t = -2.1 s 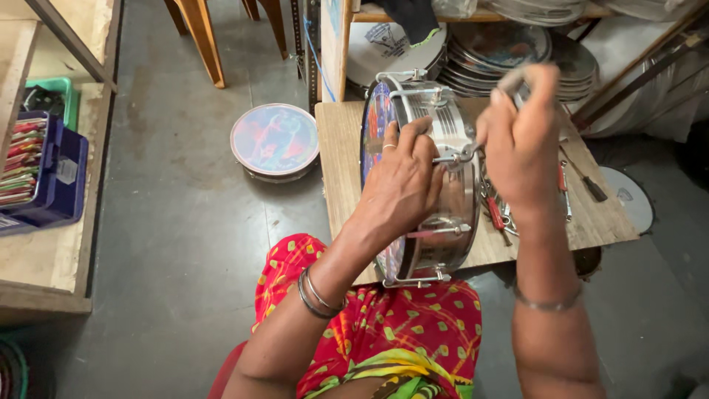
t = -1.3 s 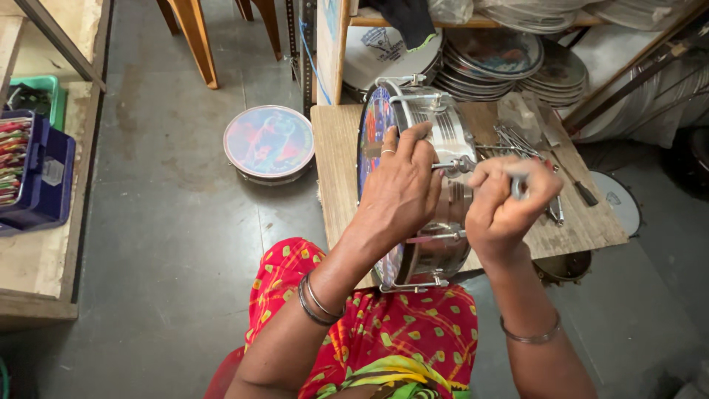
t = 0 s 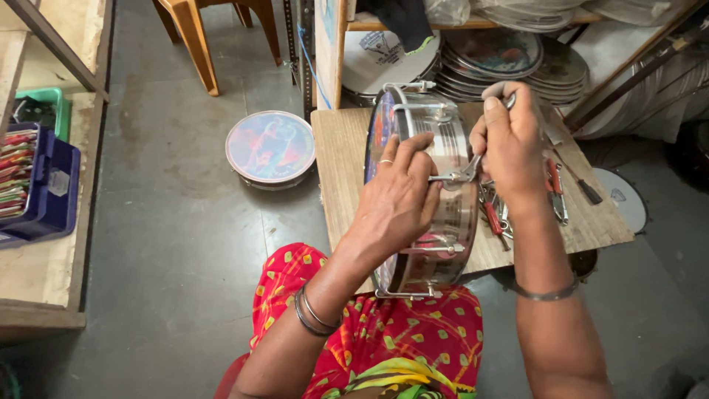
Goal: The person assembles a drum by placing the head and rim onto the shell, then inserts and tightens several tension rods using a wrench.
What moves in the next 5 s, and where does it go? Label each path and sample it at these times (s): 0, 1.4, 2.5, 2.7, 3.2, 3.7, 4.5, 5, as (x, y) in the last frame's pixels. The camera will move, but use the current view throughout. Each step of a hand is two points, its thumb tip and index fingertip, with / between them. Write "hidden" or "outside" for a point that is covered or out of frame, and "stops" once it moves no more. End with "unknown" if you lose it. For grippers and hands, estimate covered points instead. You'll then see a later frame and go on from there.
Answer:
chrome snare drum with colorful printed head: (424, 191) (417, 192) (431, 212) (435, 216) (437, 217) (437, 216) (439, 221) (436, 236)
silver open-ended wrench: (487, 139) (508, 184) (511, 210) (559, 214) (522, 175) (513, 150) (524, 163) hidden
left hand: (438, 182)/(425, 169) (436, 190)/(425, 172) (443, 145)/(425, 121) (435, 153)/(427, 135) (442, 179)/(433, 164) (447, 185)/(440, 171) (453, 189)/(446, 178) (449, 174)/(436, 154)
right hand: (499, 95)/(495, 93) (513, 169)/(535, 167) (505, 199)/(527, 191) (582, 201)/(601, 193) (530, 158)/(548, 161) (520, 124)/(534, 109) (547, 129)/(558, 116) (488, 259)/(478, 259)

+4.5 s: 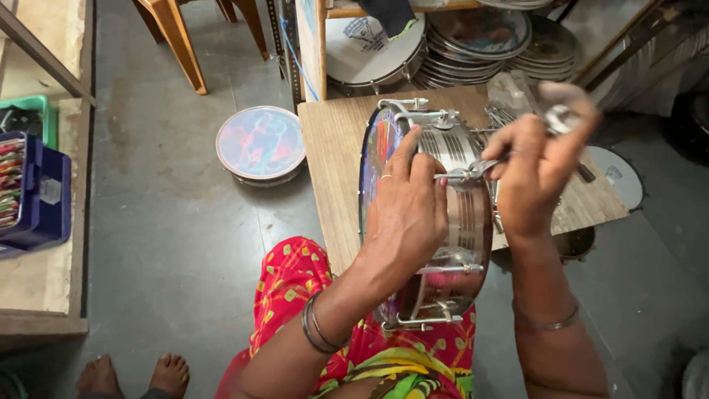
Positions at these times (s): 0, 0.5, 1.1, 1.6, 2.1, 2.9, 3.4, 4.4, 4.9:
chrome snare drum with colorful printed head: (428, 214) (429, 226) (437, 230) (430, 208) (416, 179) (419, 187) (414, 190) (409, 184) (416, 181)
left hand: (441, 180)/(433, 169) (436, 165)/(422, 145) (448, 166)/(445, 147) (430, 156)/(425, 144) (409, 174)/(406, 161) (417, 175)/(416, 161) (453, 193)/(439, 178) (448, 188)/(440, 173) (458, 182)/(445, 169)
right hand: (535, 113)/(545, 99) (483, 245)/(473, 247) (419, 249)/(403, 252) (402, 225)/(387, 231) (424, 212)/(407, 218) (529, 146)/(547, 143) (530, 115)/(517, 122) (488, 126)/(478, 141) (491, 134)/(485, 139)

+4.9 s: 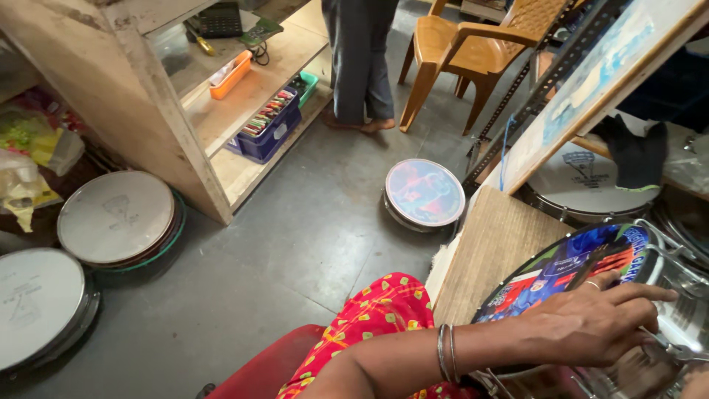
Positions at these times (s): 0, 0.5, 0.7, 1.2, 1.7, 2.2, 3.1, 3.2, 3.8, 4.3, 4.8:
chrome snare drum with colorful printed head: (593, 313) (599, 326) (618, 355) (640, 333) (641, 333) (653, 341) (663, 359) (666, 360) (666, 343) (652, 344) (638, 350)
left hand: (647, 347)/(637, 325) (668, 381)/(663, 358) outside/(682, 374) (657, 349)/(660, 331) (648, 378)/(650, 356) outside/(666, 384) outside outside outside/(685, 379) (684, 396)/(686, 377) (697, 326)/outside
right hand: outside/(700, 331) outside outside outside outside outside outside outside outside outside outside

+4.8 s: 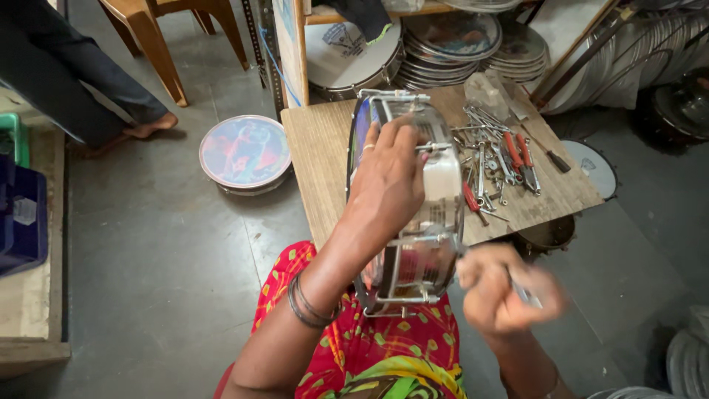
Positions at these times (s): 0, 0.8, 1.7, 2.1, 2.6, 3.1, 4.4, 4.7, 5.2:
chrome snare drum with colorful printed head: (408, 203) (398, 202) (402, 208) (400, 202) (402, 206) (411, 225) (389, 186) stops
silver open-ended wrench: (501, 277) (483, 196) (507, 181) (485, 171) (481, 155) hidden (497, 197) (488, 197) (465, 167)
left hand: (424, 156)/(422, 135) (416, 200)/(415, 182) (413, 198)/(413, 180) (420, 197)/(417, 182) (421, 196)/(417, 180) (419, 155)/(390, 122) (407, 194)/(395, 184) (407, 195)/(396, 184) (416, 206)/(405, 195)
right hand: (493, 264)/(516, 272) (490, 190)/(512, 188) (515, 161)/(539, 149) (487, 151)/(512, 140) (494, 113)/(492, 105) (452, 279)/(438, 278) (515, 175)/(536, 159) (498, 187)/(529, 172) (471, 133)/(475, 132)

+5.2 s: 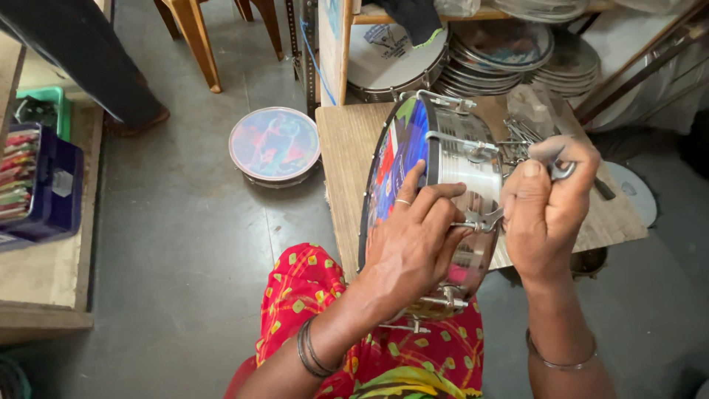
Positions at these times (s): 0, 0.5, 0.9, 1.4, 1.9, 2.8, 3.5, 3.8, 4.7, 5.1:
chrome snare drum with colorful printed head: (432, 211) (426, 209) (423, 212) (423, 210) (427, 213) (426, 234) (421, 231) (425, 229) (433, 236) (441, 228)
silver open-ended wrench: (525, 195) (523, 237) (517, 201) (539, 253) (528, 210) (550, 215) (520, 189) (514, 177) hidden hidden
left hand: (465, 230)/(454, 218) (454, 225)/(446, 213) (461, 239)/(452, 227) (460, 240)/(454, 227) (463, 246)/(455, 235) (455, 207)/(441, 195) (453, 210)/(443, 195) (465, 211)/(453, 198) (453, 205)/(444, 193) (459, 202)/(451, 193)
right hand: (536, 159)/(541, 158) (535, 223)/(560, 219) (527, 163)/(529, 162) (563, 231)/(580, 232) (544, 168)/(541, 169) (590, 182)/(595, 180) (531, 164)/(542, 154) (511, 145)/(528, 137) (636, 170)/(664, 158) (567, 220)/(583, 208)

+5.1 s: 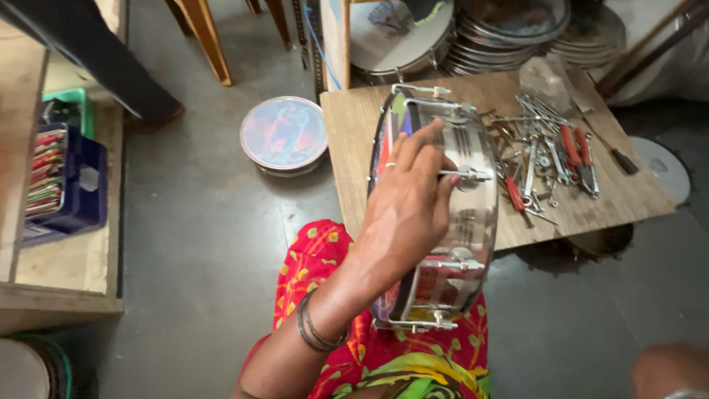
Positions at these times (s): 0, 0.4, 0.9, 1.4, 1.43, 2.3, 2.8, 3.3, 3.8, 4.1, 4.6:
chrome snare drum with colorful printed head: (435, 207) (430, 211) (433, 205) (426, 204) (426, 204) (432, 209) (435, 227) (423, 238) (437, 251) (435, 208) (420, 184)
silver open-ended wrench: hidden hidden (522, 175) (505, 140) (504, 138) (519, 138) (540, 174) hidden hidden hidden hidden
left hand: (452, 180)/(445, 171) (455, 196)/(465, 181) (445, 173)/(438, 164) (447, 180)/(440, 171) (447, 179)/(439, 169) (458, 184)/(450, 167) (447, 141)/(439, 108) (412, 152)/(387, 118) (427, 210)/(407, 147) (410, 223)/(392, 154) (431, 180)/(419, 154)
right hand: (551, 189)/(564, 174) (499, 199)/(503, 176) (539, 145)/(560, 139) (501, 101)/(513, 97) (503, 101)/(514, 96) (522, 100)/(531, 90) (549, 135)/(559, 128) (465, 281)/(448, 293) (422, 277)/(403, 289) (431, 232)/(409, 239) (471, 205)/(456, 213)

